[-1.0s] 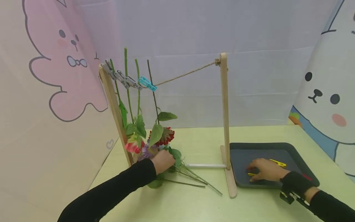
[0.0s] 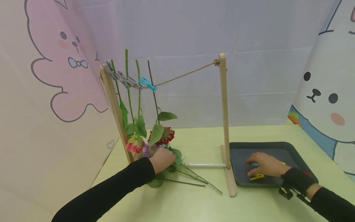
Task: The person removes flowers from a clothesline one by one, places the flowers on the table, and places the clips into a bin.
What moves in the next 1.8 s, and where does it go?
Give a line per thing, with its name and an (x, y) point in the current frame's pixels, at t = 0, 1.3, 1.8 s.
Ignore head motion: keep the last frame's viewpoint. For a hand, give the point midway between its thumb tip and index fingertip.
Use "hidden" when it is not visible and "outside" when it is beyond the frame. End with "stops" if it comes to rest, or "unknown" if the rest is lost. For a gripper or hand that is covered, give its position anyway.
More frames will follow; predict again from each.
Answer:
left hand: (166, 160) (158, 124) unknown
right hand: (245, 170) (159, 92) unknown

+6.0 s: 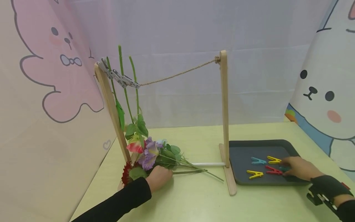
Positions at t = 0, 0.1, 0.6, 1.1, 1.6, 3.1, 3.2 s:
left hand: (164, 176) (165, 177) (165, 178) (166, 177) (159, 177) (134, 112) (134, 108)
right hand: (282, 170) (282, 171) (286, 166) (282, 167) (273, 164) (148, 74) (142, 71)

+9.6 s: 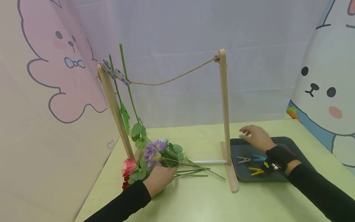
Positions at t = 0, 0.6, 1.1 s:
left hand: (172, 176) (152, 143) (136, 112)
right hand: (239, 135) (226, 83) (144, 69)

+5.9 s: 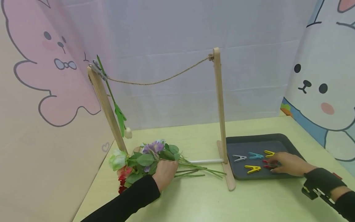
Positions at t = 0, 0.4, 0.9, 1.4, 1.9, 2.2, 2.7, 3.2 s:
pale green rose with long stem: (158, 162) (158, 163) (157, 163) (157, 165) (157, 165) (156, 165) (154, 165) (153, 168)
left hand: (171, 168) (169, 171) (170, 169) (171, 169) (171, 168) (171, 167) (170, 166) (137, 130)
right hand: (269, 169) (268, 171) (267, 172) (264, 166) (261, 165) (261, 165) (246, 162) (186, 148)

